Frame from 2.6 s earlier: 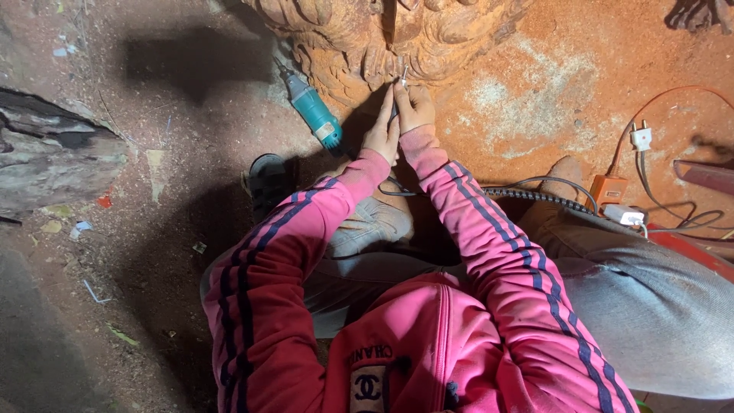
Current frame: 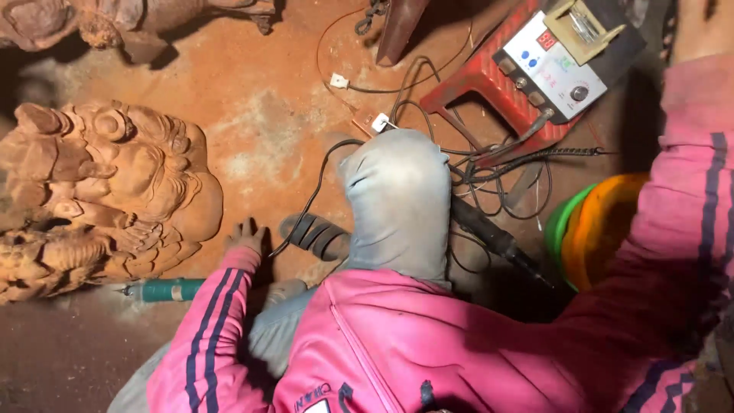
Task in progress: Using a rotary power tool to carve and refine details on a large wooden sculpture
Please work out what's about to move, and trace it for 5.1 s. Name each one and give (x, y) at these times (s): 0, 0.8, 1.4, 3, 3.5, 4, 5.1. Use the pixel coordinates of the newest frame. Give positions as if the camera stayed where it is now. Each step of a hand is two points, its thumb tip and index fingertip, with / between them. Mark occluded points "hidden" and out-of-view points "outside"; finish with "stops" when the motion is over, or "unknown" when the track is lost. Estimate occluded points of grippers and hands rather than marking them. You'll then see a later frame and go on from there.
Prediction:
slim black rotary carving handpiece with silver tip: (671, 31) outside (606, 22) hidden hidden hidden (624, 94)
large black and grey die grinder: (495, 239) (495, 239) (495, 239) (495, 239) (495, 239) (493, 236) (497, 327)
left hand: (256, 243)/(263, 228) (266, 245)/(269, 227) (263, 233)/(269, 217) (265, 242)/(262, 224) (261, 244)/(254, 233) (269, 240)/(264, 224) (291, 222)/(289, 220)
right hand: outside outside (610, 21)/outside (592, 124)/(587, 113) unknown

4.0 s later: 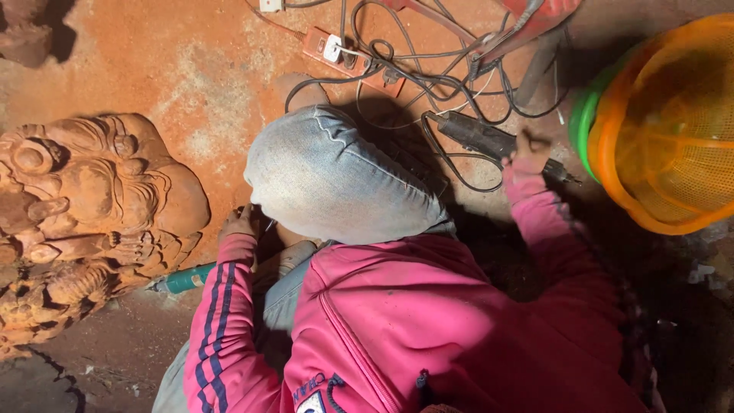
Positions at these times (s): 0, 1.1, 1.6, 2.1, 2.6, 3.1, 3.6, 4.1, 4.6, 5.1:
large black and grey die grinder: (498, 145) (498, 271) (387, 304) outside (53, 286) (12, 186) (59, 137) (40, 146) outside outside
left hand: (259, 219)/(249, 204) (272, 195)/(270, 193) (248, 191)/(239, 174) (153, 389)/outside (128, 374)/(69, 349) outside/(2, 236) (140, 190)/(100, 176) (98, 201)/(76, 183) outside outside
right hand: (519, 127)/(538, 137) (547, 249)/(546, 247) unknown

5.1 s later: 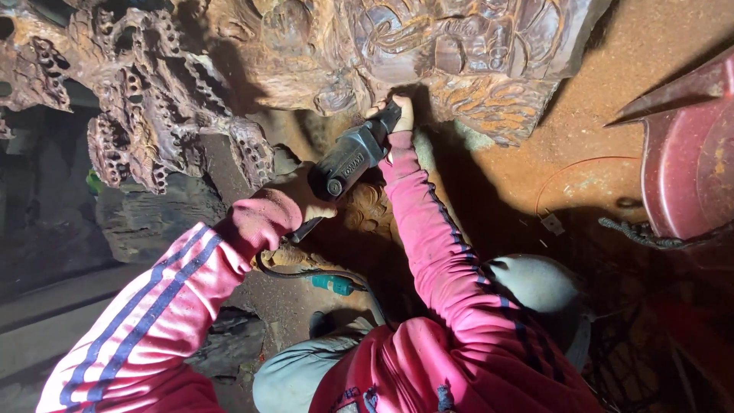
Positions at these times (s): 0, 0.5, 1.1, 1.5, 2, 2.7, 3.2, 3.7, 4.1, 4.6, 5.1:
large black and grey die grinder: (356, 155) (356, 160) (359, 163) (359, 164) (358, 169) (360, 177) (358, 180) (355, 186) stops
left hand: (333, 208)/(318, 176) (334, 211)/(322, 182) (343, 219)/(327, 190) (345, 221)/(325, 183) (347, 228)/(330, 193) (345, 235)/(329, 196) (341, 242)/(325, 201) (339, 244)/(322, 203) (340, 245)/(322, 204) (343, 242)/(326, 198) (348, 240)/(331, 200)
right hand: (393, 93)/(390, 97) (391, 95)/(387, 96) (391, 98)/(388, 99) (390, 100)/(389, 103) (393, 101)/(392, 105) (396, 106)/(393, 109) (398, 110)/(395, 113) (395, 112)/(392, 115) (399, 107)/(394, 111) (402, 102)/(395, 108) (399, 109)/(393, 114)

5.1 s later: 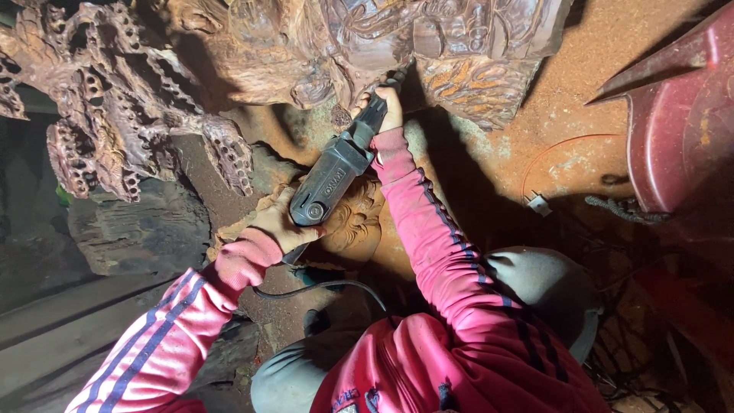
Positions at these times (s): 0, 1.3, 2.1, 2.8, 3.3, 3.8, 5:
large black and grey die grinder: (338, 170) (351, 160) (350, 164) (353, 164) (329, 203) (304, 161) (300, 157)
left hand: (332, 223)/(313, 183) (337, 216)/(321, 177) (336, 223)/(317, 190) (347, 219)/(328, 186) (334, 255)/(311, 218) (285, 221)/(270, 170) (284, 215)/(268, 170)
right hand: (377, 84)/(372, 89) (389, 80)/(387, 79) (385, 83)/(382, 87) (387, 83)/(385, 84) (352, 116)/(353, 119) (351, 87)/(351, 92) (343, 81)/(344, 86)

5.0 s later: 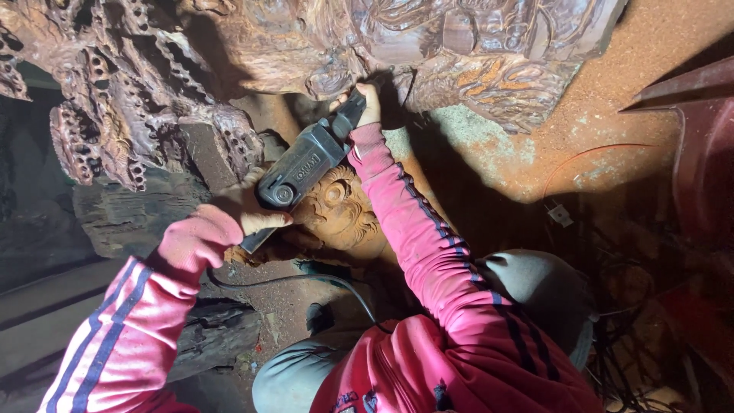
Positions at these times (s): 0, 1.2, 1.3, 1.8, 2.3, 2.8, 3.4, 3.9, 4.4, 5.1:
large black and grey die grinder: (310, 158) (320, 167) (321, 167) (325, 178) (334, 216) (389, 200) (389, 200) (391, 198) stops
left hand: (291, 218)/(277, 170) (305, 228)/(288, 177) (305, 228)/(288, 177) (316, 236)/(298, 188) (342, 271)/(316, 222) (398, 253)/(374, 212) (400, 253)/(374, 214) (403, 250)/(378, 212) (405, 251)/(381, 209) (412, 254)/(387, 216)
right hand: (358, 82)/(359, 87) (362, 88)/(362, 94) (364, 87)/(364, 93) (364, 95)/(362, 101) (353, 121)/(352, 125) (397, 118)/(397, 122) (387, 122)/(392, 123) (388, 120)/(395, 121) (398, 117)/(406, 118) (391, 119)/(403, 115)

